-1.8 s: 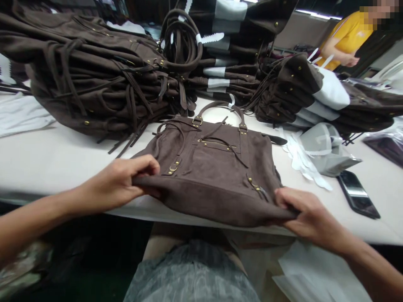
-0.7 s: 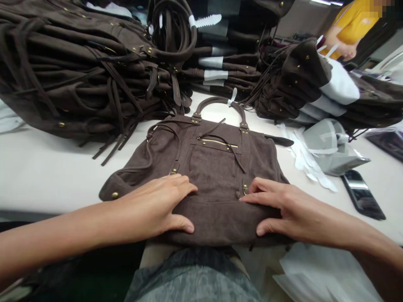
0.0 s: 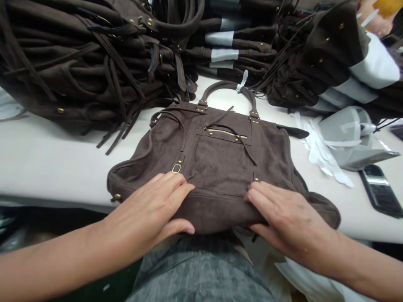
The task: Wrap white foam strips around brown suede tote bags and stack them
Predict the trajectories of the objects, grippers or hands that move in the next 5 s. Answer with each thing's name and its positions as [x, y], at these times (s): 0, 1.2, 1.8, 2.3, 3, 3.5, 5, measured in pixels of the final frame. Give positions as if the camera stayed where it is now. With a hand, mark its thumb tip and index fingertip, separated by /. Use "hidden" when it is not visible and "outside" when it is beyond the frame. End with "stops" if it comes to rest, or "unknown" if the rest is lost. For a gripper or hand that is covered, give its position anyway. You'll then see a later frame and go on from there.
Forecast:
brown suede tote bag: [217, 166] [221, 155] [223, 147] [226, 146] [232, 141] [224, 143] [229, 150]
left hand: [194, 223]/[193, 195] [177, 171]/[178, 161] [169, 155]/[179, 159] [164, 164]/[185, 146] [141, 156]/[164, 144] [169, 176]/[196, 153] [142, 182]/[148, 165]
right hand: [247, 220]/[250, 211] [251, 196]/[257, 180] [272, 188]/[259, 174] [262, 199]/[260, 185] [307, 183]/[290, 180] [288, 186]/[276, 186] [255, 195]/[255, 182]

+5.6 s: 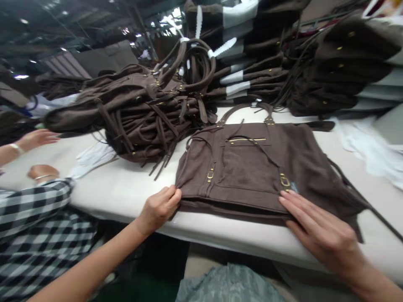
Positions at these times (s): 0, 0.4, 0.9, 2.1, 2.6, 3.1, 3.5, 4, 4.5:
brown suede tote bag: [249, 168] [256, 171] [247, 168] [242, 172] [242, 175] [243, 173] [248, 180] [239, 179] [222, 178]
left hand: [175, 199]/[183, 193] [232, 185]/[244, 178] [279, 212]/[304, 196] [281, 214]/[297, 192] [280, 215]/[292, 189] [276, 212]/[284, 182] [191, 181]/[185, 161] [187, 191]/[190, 184] [180, 194]/[176, 191]
right hand: [291, 216]/[282, 199] [293, 215]/[283, 202] [353, 232]/[376, 210] outside [326, 202]/[333, 180] [306, 201]/[315, 176] [322, 218]/[299, 198] [268, 181]/[261, 182] [191, 166]/[192, 166]

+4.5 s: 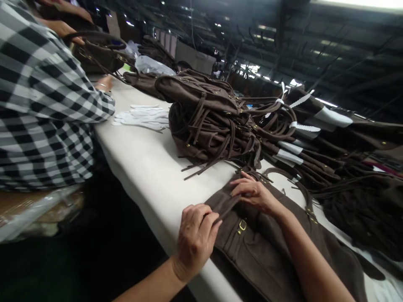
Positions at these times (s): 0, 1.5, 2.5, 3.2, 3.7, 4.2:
brown suede tote bag: [274, 243] [272, 244] [281, 245] [287, 229] [294, 231] [295, 235]
left hand: [216, 221]/[219, 216] [203, 206]/[204, 202] [322, 276]/[360, 301] unknown
right hand: [234, 199]/[232, 199] [234, 180]/[230, 178] [230, 186]/[229, 178] [315, 217]/[312, 211] [357, 296]/outside [370, 299]/outside

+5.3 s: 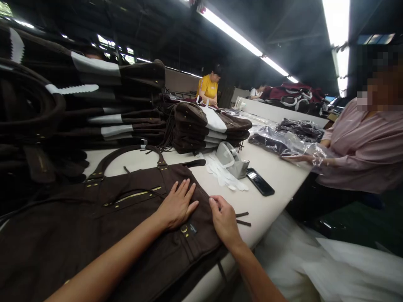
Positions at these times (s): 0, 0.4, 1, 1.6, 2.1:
brown suede tote bag: [126, 231] [143, 198] [143, 199] [116, 244] [128, 242]
right hand: [212, 199]/[209, 200] [213, 208]/[208, 190] [203, 227]/[204, 200] [221, 243]/[215, 215] [206, 261]/[207, 228]

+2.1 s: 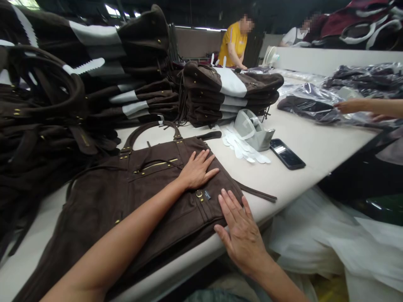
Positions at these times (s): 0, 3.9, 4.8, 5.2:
brown suede tote bag: [151, 201] [128, 213] [108, 187] [128, 207]
white foam strip: hidden [174, 301] [171, 293] [304, 202]
left hand: [219, 170]/[215, 156] [132, 211]/[143, 202] [108, 164]/[115, 158] [139, 214]/[153, 210]
right hand: [217, 223]/[218, 197] outside/[248, 298] [171, 279]/[183, 267] unknown

